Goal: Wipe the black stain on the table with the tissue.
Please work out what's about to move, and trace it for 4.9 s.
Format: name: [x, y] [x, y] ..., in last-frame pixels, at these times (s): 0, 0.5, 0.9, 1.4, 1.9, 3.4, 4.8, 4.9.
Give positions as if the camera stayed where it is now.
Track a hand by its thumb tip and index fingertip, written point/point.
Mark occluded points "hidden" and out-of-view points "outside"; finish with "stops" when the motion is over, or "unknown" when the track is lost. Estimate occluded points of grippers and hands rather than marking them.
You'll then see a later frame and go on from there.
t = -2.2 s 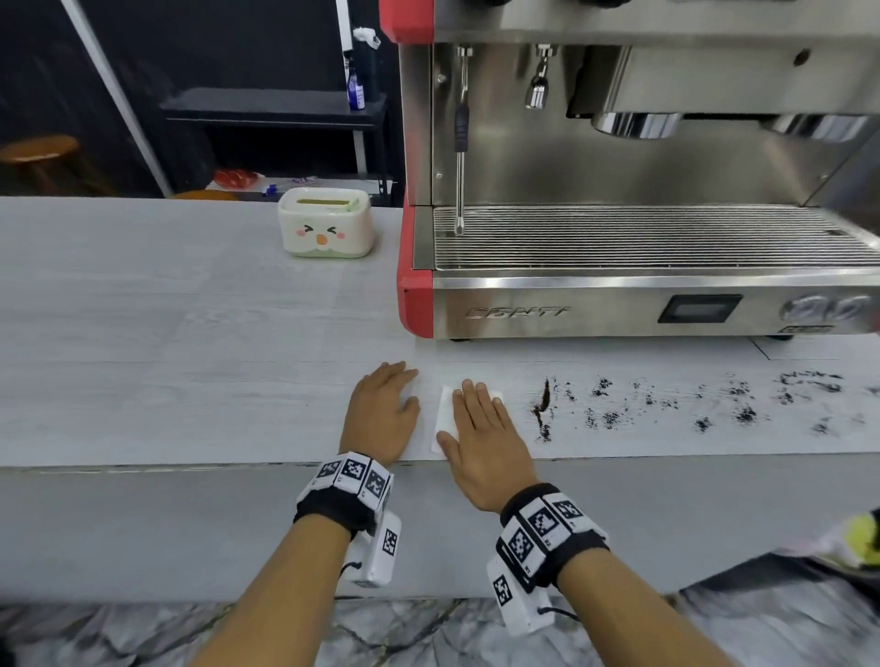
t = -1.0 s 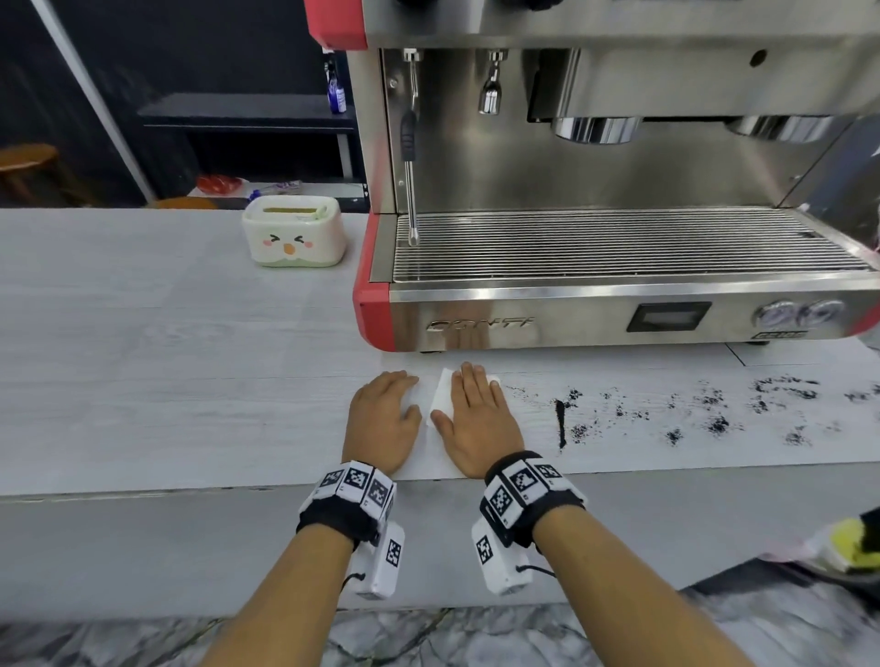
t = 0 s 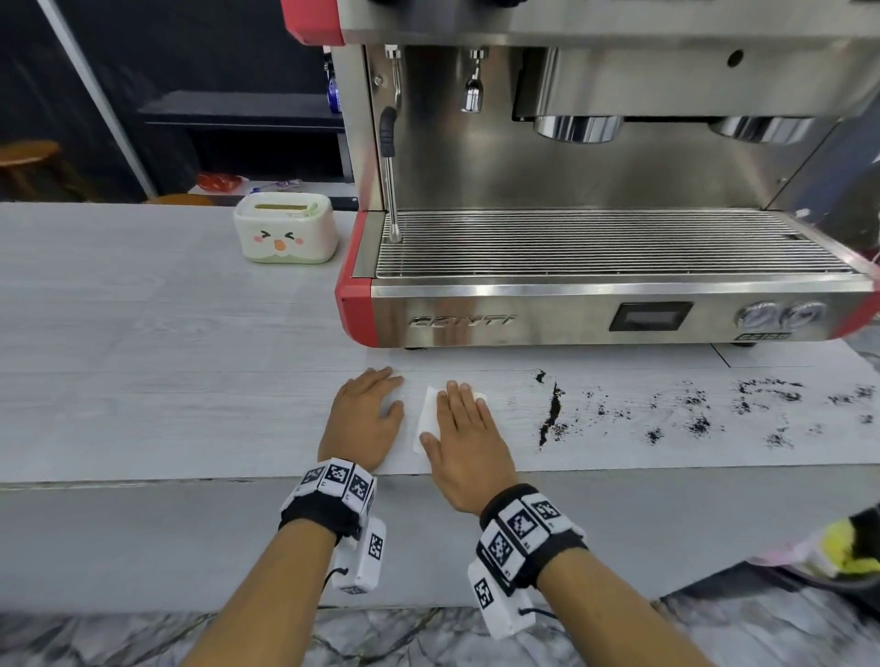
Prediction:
white folded tissue: [435, 414] [498, 408] [504, 380] [514, 375] [522, 372] [574, 393] [532, 366] [543, 365]
right hand: [425, 428]/[443, 389] [496, 428]/[507, 386] [491, 386]/[510, 353] [507, 387]/[522, 357] [525, 384]/[521, 362] [578, 406]/[578, 375] [530, 378]/[538, 348] [541, 375]/[550, 346]

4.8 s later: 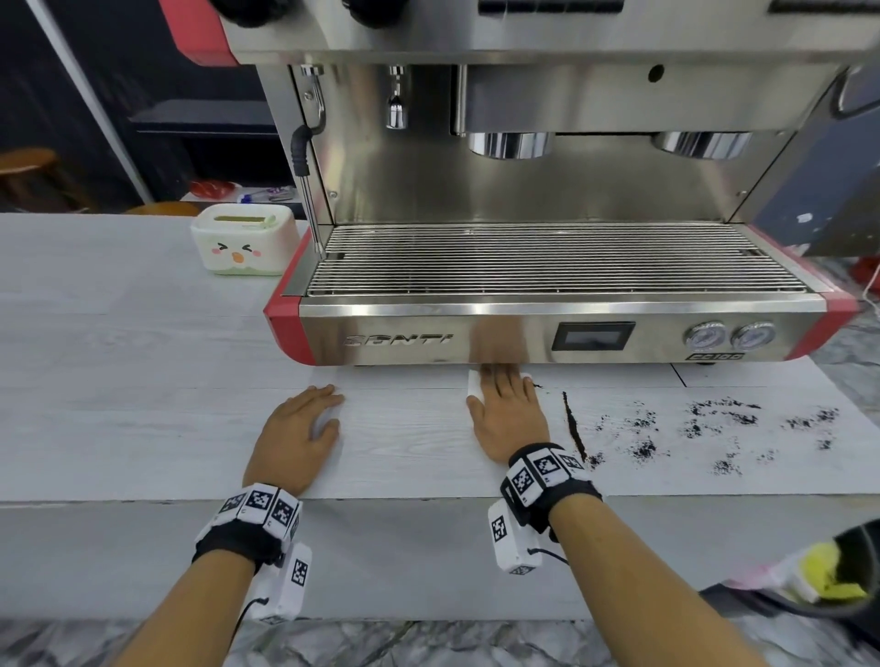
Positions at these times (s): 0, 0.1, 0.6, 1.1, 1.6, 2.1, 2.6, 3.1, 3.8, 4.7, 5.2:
white folded tissue: [478, 384] [490, 383] [504, 394] [488, 432] [541, 430] [582, 422] [515, 407] [575, 386] [568, 436] [549, 400] [618, 383]
left hand: [332, 422]/[341, 394] [332, 421]/[341, 394] [332, 422]/[340, 394] [353, 423]/[361, 392] [476, 432]/[472, 399] [495, 436]/[489, 406] stops
right hand: [474, 397]/[487, 365] [486, 393]/[500, 363] [509, 406]/[508, 376] [481, 447]/[496, 404] [547, 447]/[542, 402] [594, 439]/[580, 400] [520, 418]/[521, 386] [579, 398]/[584, 370] [574, 451]/[573, 410] [557, 412]/[559, 378] [623, 398]/[631, 371]

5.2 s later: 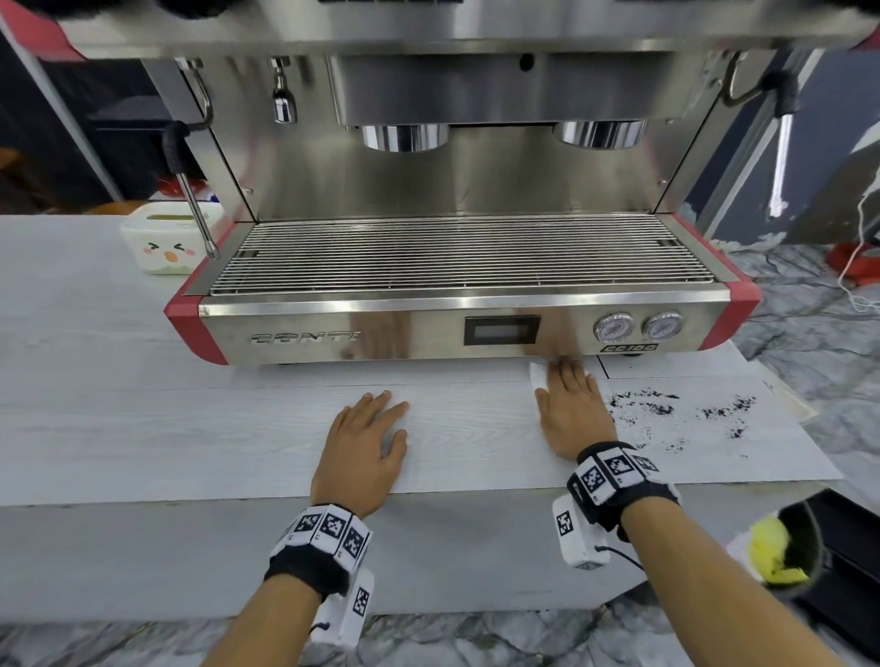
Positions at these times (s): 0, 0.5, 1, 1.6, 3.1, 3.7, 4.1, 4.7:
white folded tissue: [540, 377] [501, 427] [545, 436] [597, 410] [560, 391] [603, 385] [566, 420] [636, 416]
left hand: [402, 432]/[407, 402] [402, 434]/[405, 404] [504, 431]/[501, 396] [539, 434]/[528, 402] stops
right hand: [543, 391]/[555, 364] [509, 441]/[514, 403] [556, 453]/[543, 406] [613, 425]/[596, 388] [568, 403]/[559, 370] [599, 393]/[609, 360] [570, 433]/[567, 394] [646, 432]/[637, 389]

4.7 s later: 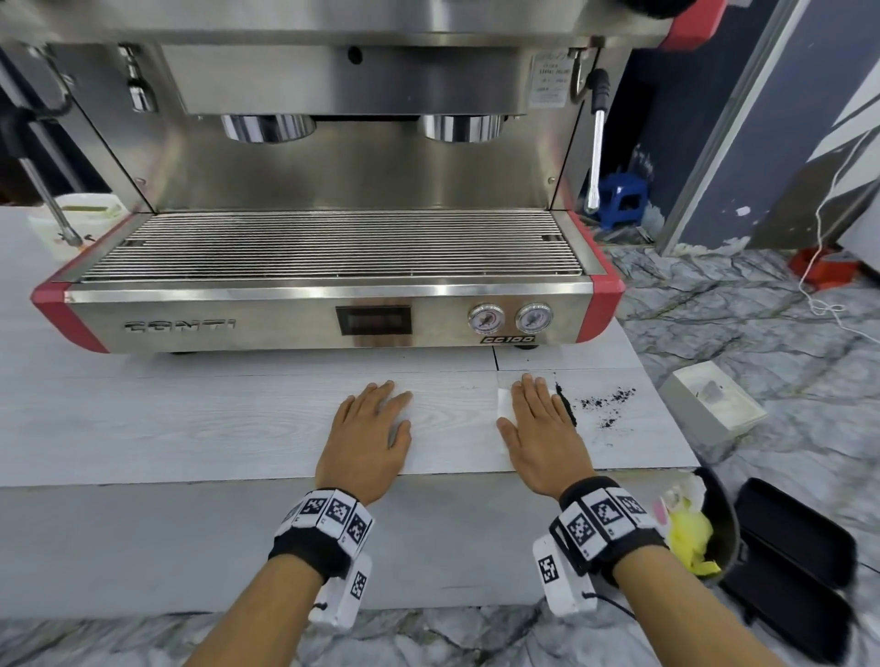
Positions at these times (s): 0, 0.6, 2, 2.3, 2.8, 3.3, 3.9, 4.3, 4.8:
white folded tissue: [507, 404] [507, 416] [524, 372] [514, 386] [542, 406] [584, 390] [643, 364] [553, 407] [533, 407]
left hand: [403, 422]/[407, 390] [407, 423]/[409, 393] [406, 422]/[409, 391] [406, 421]/[409, 392] [504, 413]/[498, 378] [535, 408]/[523, 377] [529, 407]/[522, 377] [528, 408]/[520, 380] [515, 404]/[514, 377]
right hand: [506, 419]/[518, 380] [514, 432]/[511, 391] [520, 382]/[535, 351] [516, 400]/[522, 363] [549, 424]/[544, 380] [593, 405]/[583, 364] [641, 376]/[656, 351] [562, 407]/[556, 366] [538, 410]/[533, 372]

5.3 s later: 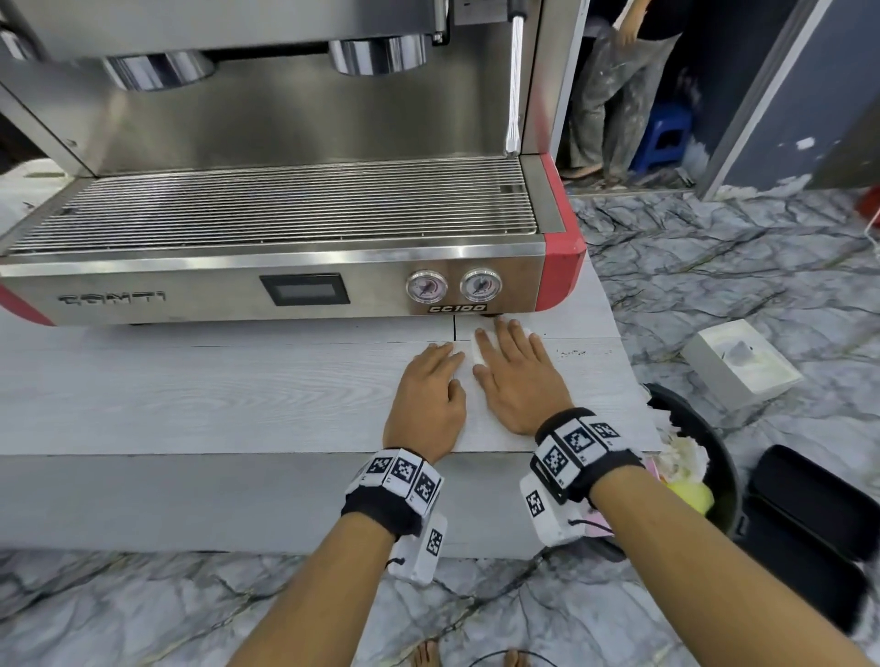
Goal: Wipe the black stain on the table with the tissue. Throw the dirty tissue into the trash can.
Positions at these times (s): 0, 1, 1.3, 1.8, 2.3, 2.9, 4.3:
white folded tissue: [480, 352] [503, 360] [497, 340] [519, 337] [592, 333] [495, 393] [643, 374]
left hand: [451, 377]/[459, 347] [455, 379]/[460, 348] [455, 379]/[459, 346] [455, 380]/[460, 348] [455, 380]/[461, 348] [450, 380]/[460, 352] [667, 364]/[663, 377]
right hand: [480, 365]/[483, 330] [505, 357]/[507, 323] [490, 354]/[501, 317] [514, 352]/[528, 316] [595, 349]/[602, 319] [500, 415]/[499, 378] [650, 390]/[634, 352]

